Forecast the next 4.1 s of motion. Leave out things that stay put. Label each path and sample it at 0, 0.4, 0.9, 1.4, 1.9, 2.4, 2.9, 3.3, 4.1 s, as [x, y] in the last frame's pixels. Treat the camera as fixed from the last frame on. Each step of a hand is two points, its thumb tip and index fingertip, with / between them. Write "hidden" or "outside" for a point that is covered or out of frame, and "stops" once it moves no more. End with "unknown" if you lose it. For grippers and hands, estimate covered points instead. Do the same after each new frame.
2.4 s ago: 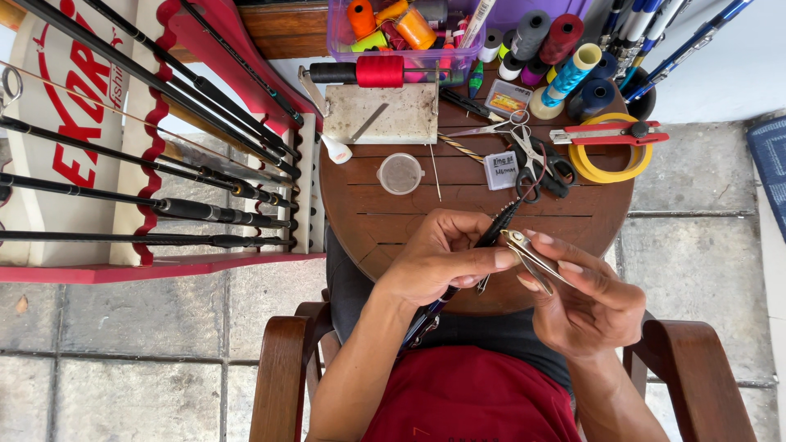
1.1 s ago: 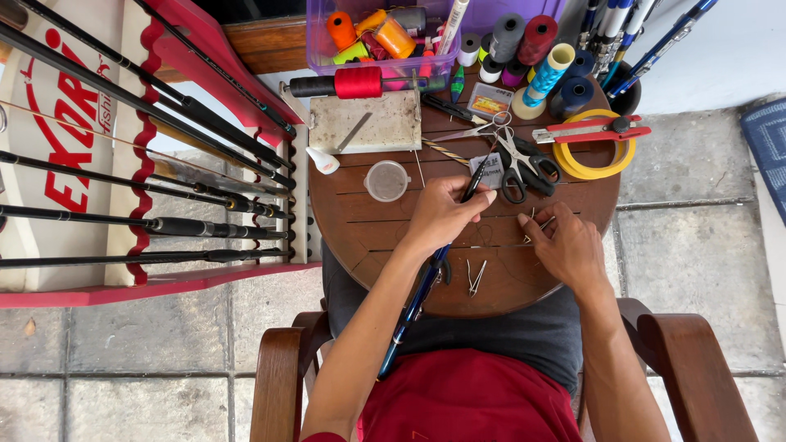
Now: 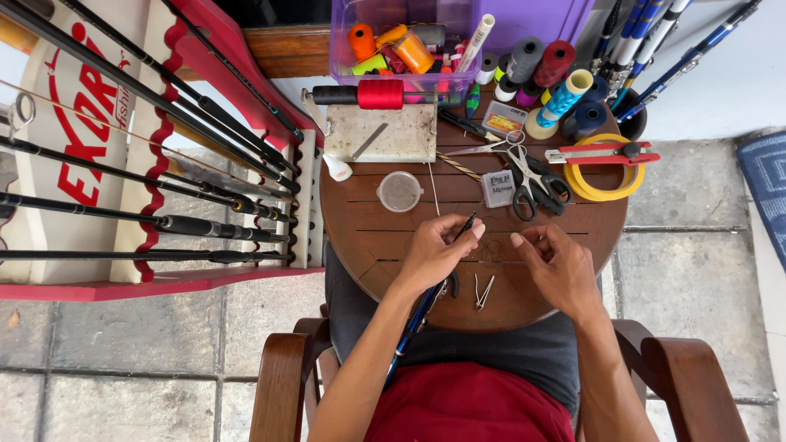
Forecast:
thin pale stick: [434, 189] [434, 189] [434, 189] [434, 192] [448, 169] [541, 287] [525, 295] [533, 275] [518, 303]
left hand: [481, 234]/[479, 227] [470, 240]/[461, 227] [374, 273]/[392, 275] [382, 273]/[400, 285] [384, 272]/[401, 280] [410, 273]/[424, 280] [437, 285]/[443, 279] [433, 277]/[440, 277] [479, 281]/[475, 251]
right hand: [517, 241]/[525, 238] [511, 239]/[517, 233] [471, 149]/[463, 167] [408, 148]/[417, 172] [438, 146]/[451, 158] [550, 261]/[548, 250] [531, 298]/[526, 275] [538, 281]/[527, 276] [525, 313]/[527, 305]

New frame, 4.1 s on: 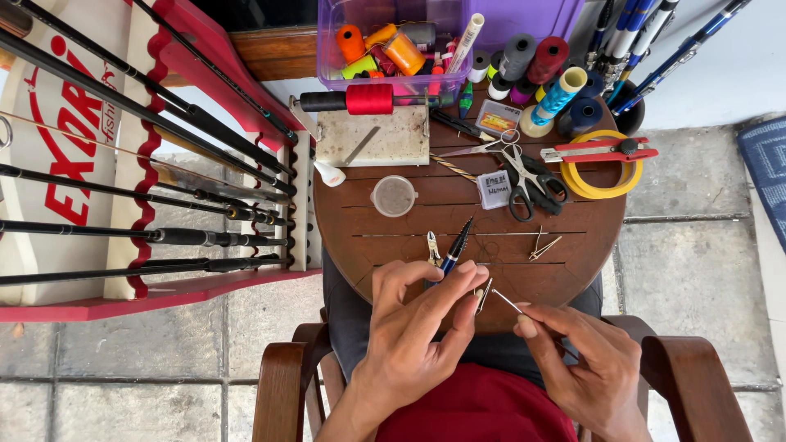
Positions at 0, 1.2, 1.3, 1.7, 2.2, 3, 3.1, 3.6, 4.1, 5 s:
thin pale stick: [517, 308] [547, 286] [564, 260] [504, 157] [426, 195] stops
left hand: [475, 291]/[469, 265] [404, 281]/[409, 256] [403, 276]/[401, 258] [391, 302]/[387, 289] [388, 304]/[388, 293] [414, 298]/[411, 284] [425, 297]/[423, 281] [468, 298]/[466, 283] [477, 316]/[482, 321] [287, 287]/[310, 302]
right hand: [523, 320]/[525, 313] [545, 308]/[542, 295] [553, 271]/[557, 265] [511, 137]/[514, 138] [419, 172]/[421, 174] [533, 175]/[530, 197] [537, 224]/[538, 247] [507, 280]/[512, 278] [612, 251]/[618, 251] [706, 237]/[712, 257]

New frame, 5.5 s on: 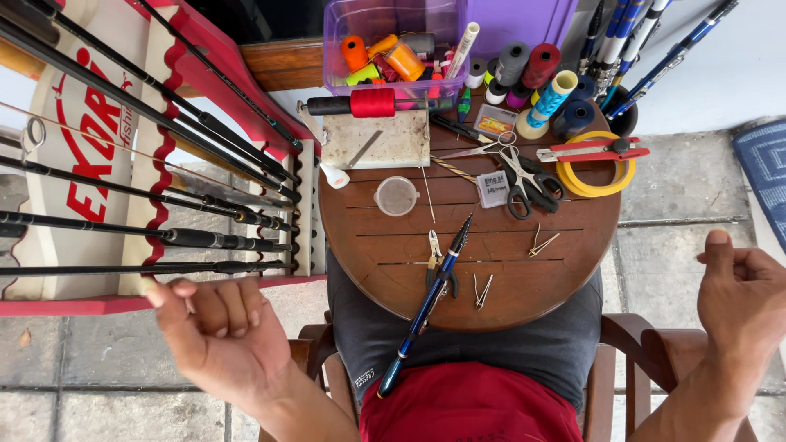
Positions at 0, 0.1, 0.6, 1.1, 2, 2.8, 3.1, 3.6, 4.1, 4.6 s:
blue and black telescopic fishing rod: [427, 304] [427, 304] [427, 304] [427, 304] [434, 266] [441, 288] [445, 297] [454, 303] stops
left hand: [172, 291]/[182, 287] [169, 313]/[187, 294] [503, 280]/[506, 289] [432, 230]/[437, 243] [468, 255]/[464, 228] [495, 275]/[486, 230] [494, 255]/[494, 244] [486, 262]/[502, 252] stops
right hand: [716, 228]/[705, 256] [714, 227]/[700, 257] [523, 281]/[482, 253] [507, 244]/[502, 249] [469, 241]/[465, 238] [494, 230]/[486, 229] [497, 233]/[488, 232] [508, 244]/[497, 253] [521, 245]/[509, 256] [528, 249]/[516, 258]

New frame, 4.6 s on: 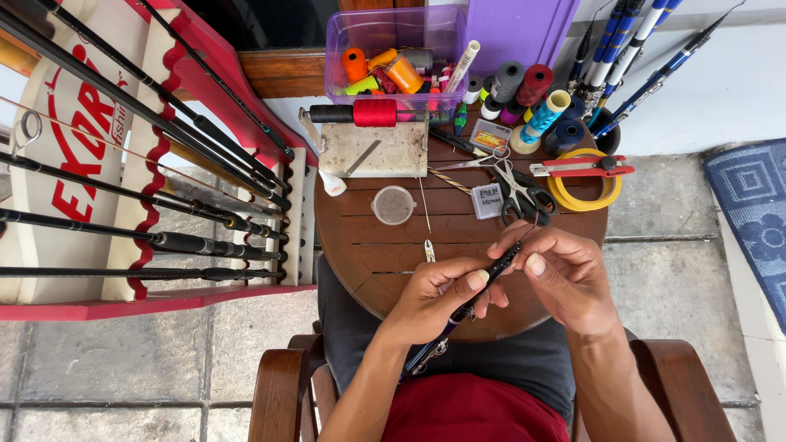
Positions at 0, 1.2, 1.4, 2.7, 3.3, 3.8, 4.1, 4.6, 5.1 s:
blue and black telescopic fishing rod: [457, 318] [448, 305] [457, 297] [456, 311] [449, 326] [461, 309] [460, 312] [456, 300] [454, 305]
left hand: [485, 277]/[507, 267] [493, 258]/[495, 232] [499, 257]/[496, 229] [483, 262]/[486, 224] [486, 252]/[501, 255] [502, 268]/[498, 236] [504, 252]/[504, 243] [488, 238]/[493, 238] [476, 232]/[483, 234]
right hand: [529, 263]/[517, 271] [517, 260]/[521, 251] [515, 256]/[513, 248] [522, 283]/[537, 213] [494, 267]/[485, 242] [514, 254]/[509, 245] [510, 253]/[507, 242] [508, 251]/[515, 226] [530, 253]/[527, 226]

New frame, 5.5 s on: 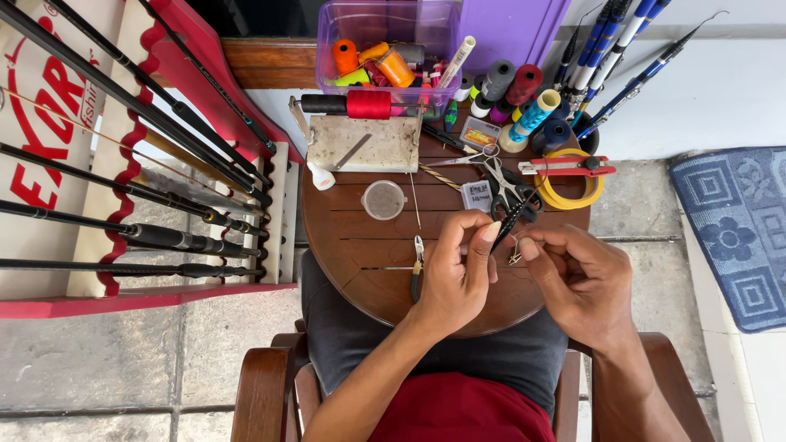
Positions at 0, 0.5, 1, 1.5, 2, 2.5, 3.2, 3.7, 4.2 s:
blue and black telescopic fishing rod: [462, 295] [459, 290] [458, 290] [463, 290] [466, 292] [461, 293] [459, 291] [458, 294] [418, 296]
left hand: [487, 229]/[490, 232] [482, 224]/[486, 228] [483, 224]/[489, 227] [490, 227]/[494, 231] [492, 228]/[497, 231] [487, 232]/[492, 235] [491, 230]/[488, 221] [488, 243]/[494, 221] [450, 230]/[453, 204]
right hand: [520, 244]/[518, 235] [518, 236]/[513, 237] [519, 241]/[515, 244] [527, 244]/[522, 249] [524, 245]/[512, 245] [513, 239]/[506, 242] [502, 235]/[497, 235] [510, 232]/[505, 232] [560, 245]/[561, 245]

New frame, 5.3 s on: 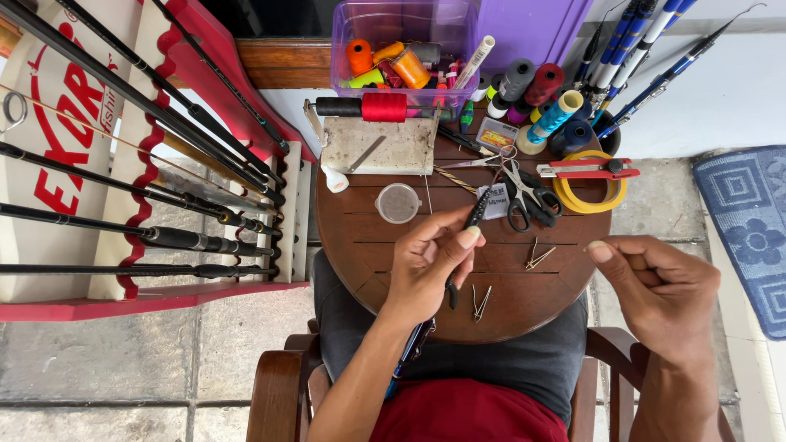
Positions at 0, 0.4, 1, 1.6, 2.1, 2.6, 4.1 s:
blue and black telescopic fishing rod: [432, 307] [435, 309] [440, 310] [447, 305] [447, 305] [448, 307] [448, 314]
left hand: [472, 240]/[476, 212] [484, 248]/[486, 216] [492, 244]/[501, 218] [503, 245]/[488, 227] [499, 245]/[496, 235] [503, 251]/[492, 235] [498, 247]/[514, 244]
right hand: [592, 253]/[594, 247] [597, 254]/[602, 251] [605, 255]/[610, 249] [608, 259]/[612, 254] [607, 254]/[611, 250] [611, 254]/[616, 251] [616, 261]/[621, 258]

